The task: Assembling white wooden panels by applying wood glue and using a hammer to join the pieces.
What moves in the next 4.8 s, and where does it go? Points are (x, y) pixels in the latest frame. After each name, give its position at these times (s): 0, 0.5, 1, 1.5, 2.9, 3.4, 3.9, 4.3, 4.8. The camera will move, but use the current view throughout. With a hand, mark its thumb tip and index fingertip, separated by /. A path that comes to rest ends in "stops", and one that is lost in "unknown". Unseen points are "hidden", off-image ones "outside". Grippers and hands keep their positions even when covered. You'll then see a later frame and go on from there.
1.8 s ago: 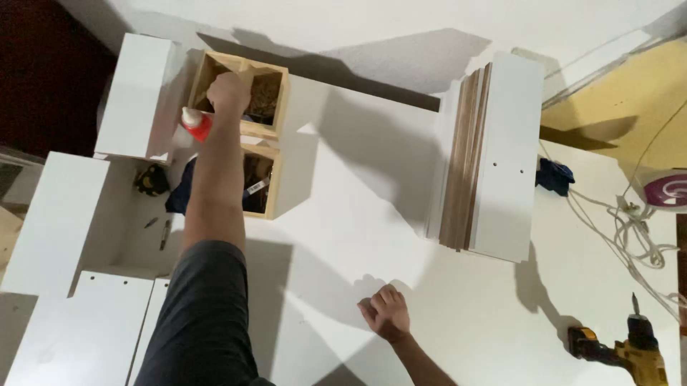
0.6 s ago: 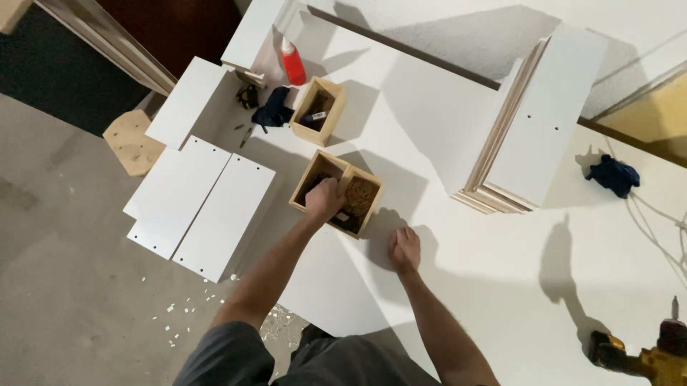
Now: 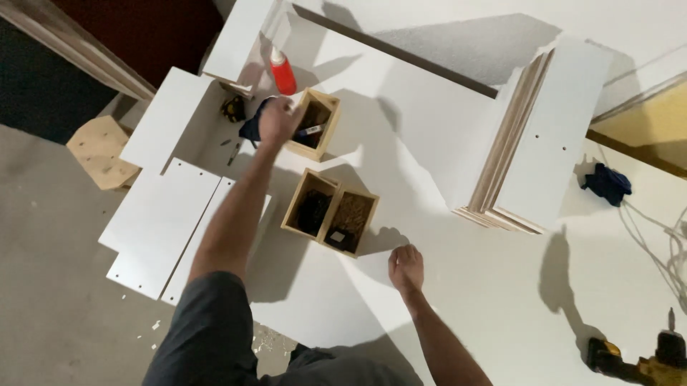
red glue bottle: (282, 73) (292, 65) (318, 211) (316, 284) (334, 300) (277, 253) stops
left hand: (301, 108)/(292, 103) (302, 65)/(287, 47) (330, 228)/(310, 198) (327, 296)/(315, 272) (347, 325)/(341, 301) (289, 261)/(269, 247) (286, 310)/(285, 303) (305, 310)/(295, 316) (401, 343)/(394, 298)
right hand: (395, 251)/(396, 257) (391, 248)/(395, 250) (393, 252)/(396, 256) (350, 286)/(351, 281) (366, 314)/(361, 309) (360, 279)/(363, 269) (352, 167)/(353, 163) (350, 169)/(363, 181) (428, 351)/(385, 317)

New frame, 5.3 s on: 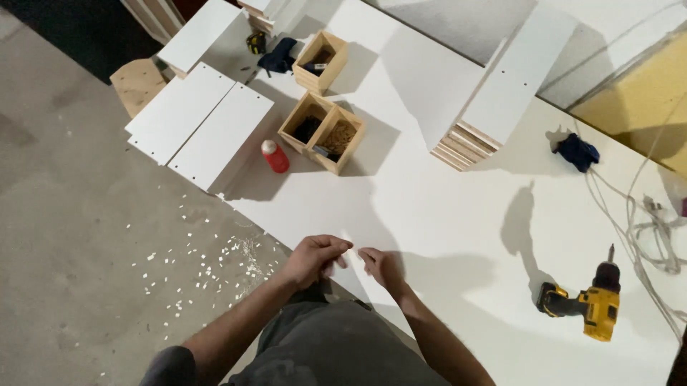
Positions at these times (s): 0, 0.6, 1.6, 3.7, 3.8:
short white panel: (200, 35) (200, 35) (171, 1) (342, 314) (355, 326)
left hand: (346, 245)/(350, 245) (196, 87)/(186, 81) (177, 40)/outside (330, 325)/(353, 330) (349, 317)/(359, 304)
right hand: (357, 255)/(358, 254) (359, 240)/(359, 253) (360, 227)/(356, 246) outside/(342, 385) outside/(347, 374)

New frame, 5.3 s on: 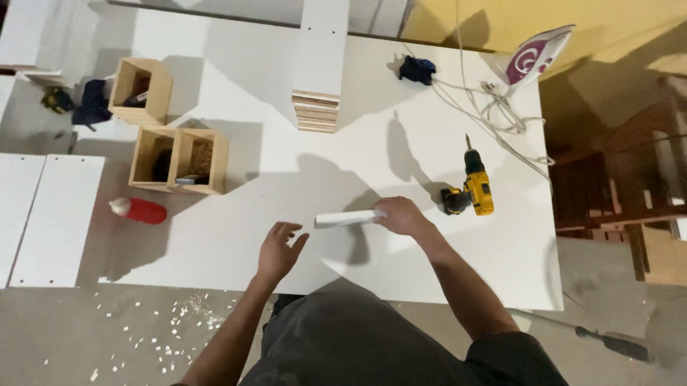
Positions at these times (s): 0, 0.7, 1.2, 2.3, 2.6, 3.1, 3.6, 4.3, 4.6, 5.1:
red glue bottle: (141, 210) (141, 210) (141, 210) (141, 210) (141, 210) (141, 210) (141, 210) (141, 212) (161, 215) (316, 255)
short white panel: (360, 218) (359, 211) (386, 205) (388, 205) (397, 210) stops
long white panel with two holes: (322, 27) (322, 27) (327, 22) (270, 132) (268, 211) (278, 215) (276, 214) stops
left hand: (306, 238)/(300, 230) (351, 217)/(342, 214) (350, 58)/(308, 38) (291, 190)/(248, 157) (292, 253)/(249, 232) (299, 247)/(263, 238) (309, 250)/(290, 236) (147, 215)/(110, 212) (167, 215)/(138, 208) (275, 275)/(271, 248)
right hand: (373, 218)/(374, 211) (370, 214)/(369, 207) (399, 208)/(400, 200) (389, 215)/(394, 189) (336, 242)/(333, 235) (293, 258)/(298, 245) (298, 237)/(292, 243) (279, 256)/(282, 266) (257, 264)/(256, 273) (308, 244)/(310, 250)

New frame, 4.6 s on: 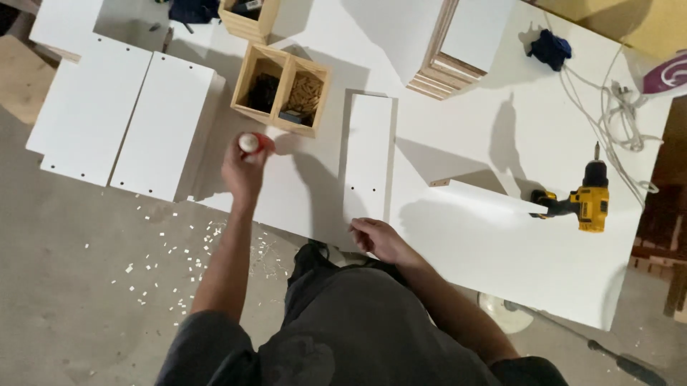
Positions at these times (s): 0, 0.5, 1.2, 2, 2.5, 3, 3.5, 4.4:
red glue bottle: (255, 145) (399, 222) (472, 211) (392, 188) (385, 175) stops
left hand: (270, 148)/(244, 133) (364, 235)/(368, 207) (350, 224)/(347, 190) stops
right hand: (352, 221)/(348, 229) (408, 213)/(397, 216) (428, 217)/(468, 193) (376, 183)/(391, 179) (373, 167)/(388, 166) stops

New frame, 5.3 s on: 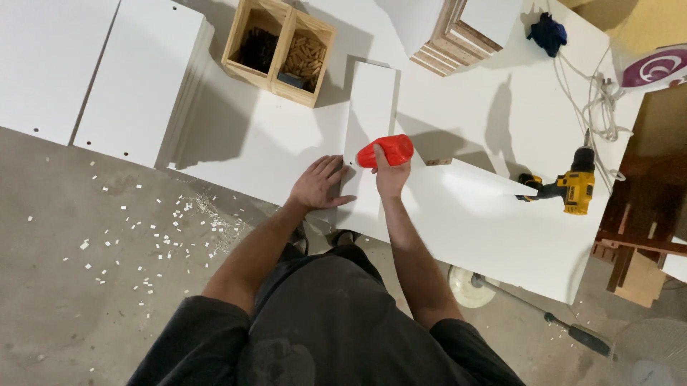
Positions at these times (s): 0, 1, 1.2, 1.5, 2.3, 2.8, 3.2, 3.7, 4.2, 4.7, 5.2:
red glue bottle: (384, 152) (270, 161) (275, 160) (275, 160) (290, 156) stops
left hand: (352, 199)/(349, 167) (290, 166)/(269, 146) (295, 166)/(272, 146) (296, 166)/(270, 143) (308, 163)/(283, 139) (310, 164)/(284, 139) (310, 164)/(284, 140) (310, 164)/(282, 140) (307, 173)/(279, 147) (268, 230)/(238, 211) (111, 297)/(104, 289)
right hand: (376, 144)/(391, 142) (307, 70)/(308, 71) (312, 62)/(314, 68) (302, 52)/(300, 50) (354, 162)/(354, 158) (352, 166)/(352, 163) (354, 167)/(354, 164) (355, 167)/(352, 162) (359, 170)/(359, 160) (352, 163)/(357, 166) (226, 243)/(231, 247)

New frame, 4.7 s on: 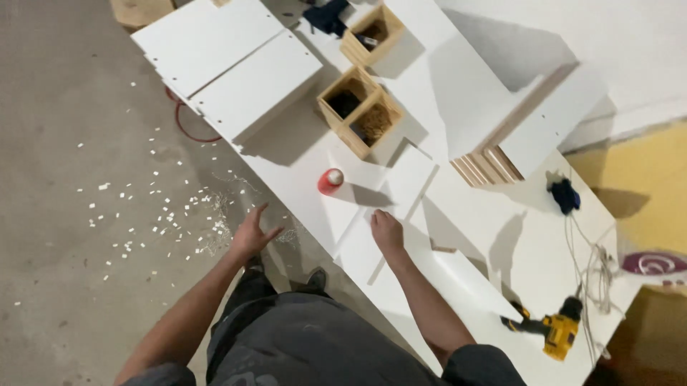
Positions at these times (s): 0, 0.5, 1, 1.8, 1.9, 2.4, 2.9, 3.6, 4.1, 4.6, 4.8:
left hand: (282, 231)/(267, 204) (121, 223)/(118, 215) outside outside outside outside outside outside outside outside outside
right hand: (374, 214)/(376, 220) (241, 225)/(242, 232) outside outside outside outside outside outside outside outside outside

